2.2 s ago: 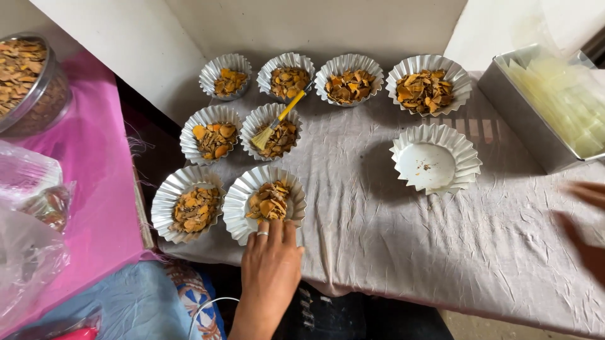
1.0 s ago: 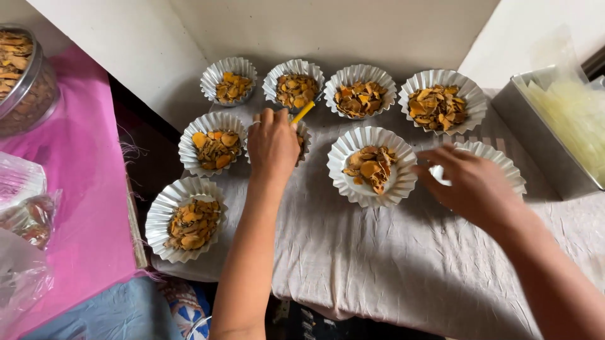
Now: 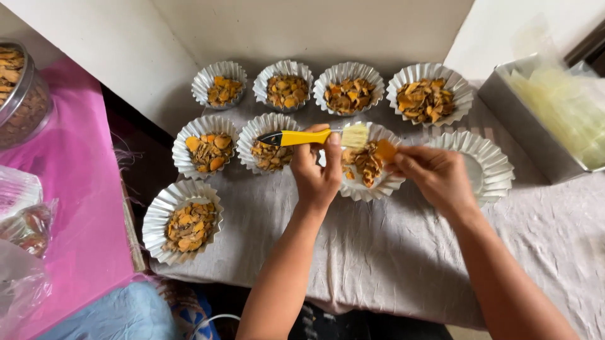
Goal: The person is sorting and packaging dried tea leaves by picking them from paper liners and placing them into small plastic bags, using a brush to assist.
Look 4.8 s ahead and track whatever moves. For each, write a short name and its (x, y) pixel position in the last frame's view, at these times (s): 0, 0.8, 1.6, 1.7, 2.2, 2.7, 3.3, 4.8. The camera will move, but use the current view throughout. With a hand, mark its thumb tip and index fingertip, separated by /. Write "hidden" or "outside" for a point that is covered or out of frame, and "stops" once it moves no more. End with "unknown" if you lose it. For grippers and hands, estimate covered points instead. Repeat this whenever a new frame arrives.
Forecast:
dried orange slice: (385, 150) (446, 171) (446, 171) (446, 171) (446, 171) (446, 171) hidden hidden
dried orange slice: hidden hidden hidden hidden (375, 157) (455, 169) hidden hidden
dried orange slice: hidden hidden hidden hidden hidden hidden (380, 156) (452, 191)
right hand: (401, 160)/(399, 152) (380, 159)/(379, 152) (446, 165)/(447, 147) (423, 157)/(413, 142) (384, 154)/(382, 147) (467, 156)/(464, 153) (393, 154)/(390, 145) (370, 173)/(366, 160)

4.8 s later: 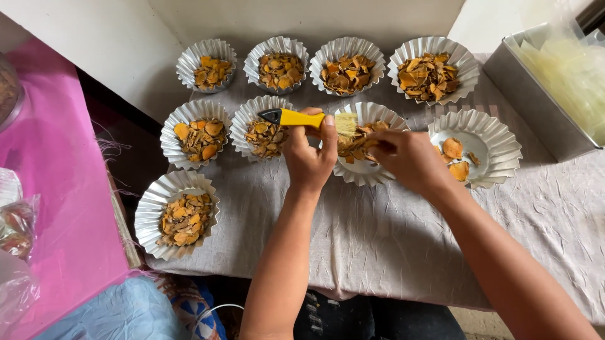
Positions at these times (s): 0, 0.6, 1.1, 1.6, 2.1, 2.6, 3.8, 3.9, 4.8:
yellow-handled brush: (307, 120) (342, 131) (324, 118) (322, 118) (328, 125) (309, 117) (326, 119) (313, 117) (317, 113)
small dried orange slice: hidden (383, 205) (383, 205) (389, 173) (396, 135) hidden hidden hidden hidden
left hand: (329, 119)/(321, 112) (363, 134)/(355, 125) (341, 121)/(334, 113) (342, 120)/(331, 112) (350, 129)/(343, 120) (330, 118)/(324, 110) (347, 120)/(338, 113) (333, 120)/(329, 113) (337, 115)/(328, 108)
right hand: (372, 155)/(368, 141) (384, 131)/(381, 118) (467, 145)/(472, 119) (382, 206)/(385, 204) (398, 131)/(395, 133) (447, 139)/(435, 123) (401, 121)/(395, 117) (425, 121)/(416, 114) (404, 145)/(404, 141)

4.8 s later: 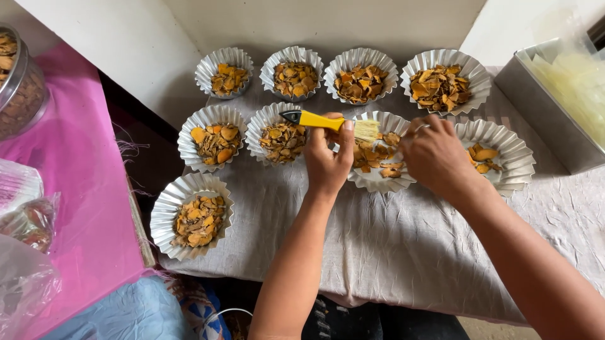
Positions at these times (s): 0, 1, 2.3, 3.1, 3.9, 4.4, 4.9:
yellow-handled brush: (329, 123) (322, 124) (323, 125) (327, 124) (314, 124) (315, 123) (319, 120)
left hand: (348, 125)/(340, 118) (342, 124)/(332, 116) (343, 124)/(334, 117) (346, 124)/(338, 117) (333, 123)/(324, 117) (336, 123)/(328, 118) (339, 122)/(333, 115)
right hand: (411, 155)/(412, 152) (381, 169)/(380, 161) (400, 147)/(400, 146) (407, 136)/(408, 132) (364, 163)/(357, 160) (377, 149)/(379, 143) (441, 137)/(440, 124)

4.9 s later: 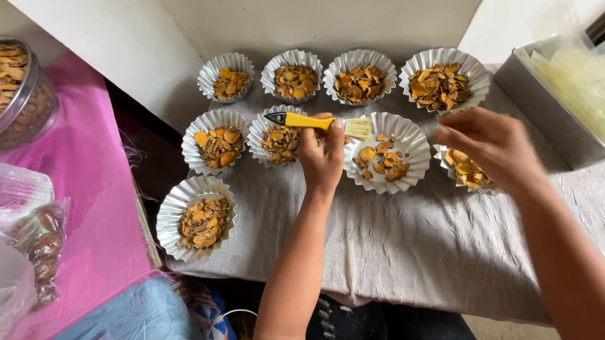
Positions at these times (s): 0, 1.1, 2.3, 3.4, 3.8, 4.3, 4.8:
yellow-handled brush: (318, 123) (333, 126) (333, 126) (338, 127) (334, 125) (340, 130) (329, 125)
left hand: (338, 125)/(332, 118) (352, 127)/(344, 121) (351, 128)/(344, 119) (358, 131)/(353, 126) (353, 126)/(344, 120) (362, 131)/(356, 124) (349, 128)/(342, 119)
right hand: (441, 137)/(440, 125) (433, 125)/(428, 130) (389, 144)/(388, 136) (430, 145)/(423, 127) (380, 156)/(383, 152) (394, 138)/(386, 130) (485, 156)/(485, 133)

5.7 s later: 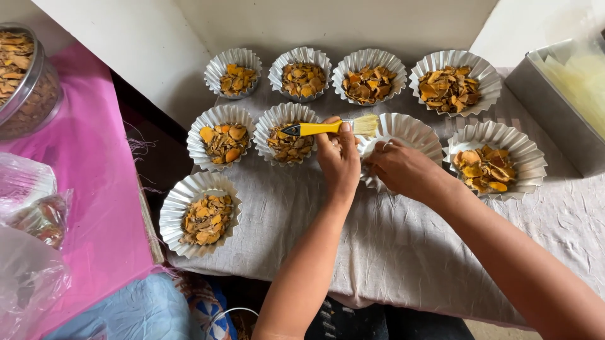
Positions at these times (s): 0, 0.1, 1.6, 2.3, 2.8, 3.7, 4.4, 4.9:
yellow-handled brush: (329, 127) (329, 127) (346, 123) (344, 124) (348, 126) (336, 124) stops
left hand: (346, 125)/(339, 120) (348, 125)/(340, 120) (360, 126)/(352, 121) (359, 127)/(351, 121) (361, 128)/(357, 122) (354, 125)/(346, 118) stops
right hand: (371, 169)/(367, 166) (375, 169)/(372, 167) (412, 172)/(410, 170) (375, 168)/(373, 161) (411, 128)/(407, 125) (394, 177)/(394, 158) (396, 167)/(392, 166) (374, 165)/(375, 162)

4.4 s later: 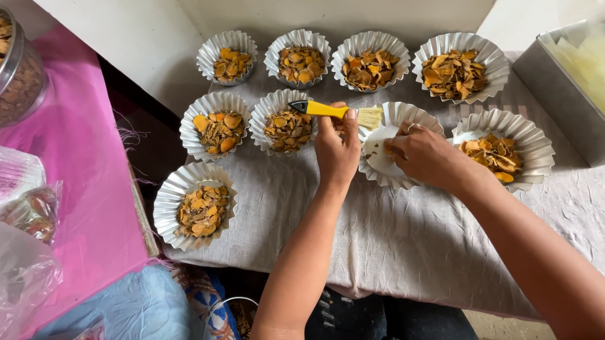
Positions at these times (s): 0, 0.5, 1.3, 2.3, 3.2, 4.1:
yellow-handled brush: (335, 111) (334, 111) (328, 113) (331, 112) (323, 116) (283, 119)
left hand: (353, 113)/(344, 107) (352, 112)/(344, 107) (348, 112)/(341, 105) (351, 112)/(343, 107) (342, 116)/(337, 107) (301, 110)/(303, 102)
right hand: (397, 158)/(392, 157) (373, 155)/(375, 153) (396, 131)/(396, 132) (377, 160)/(372, 158) (466, 167)/(456, 138) unknown

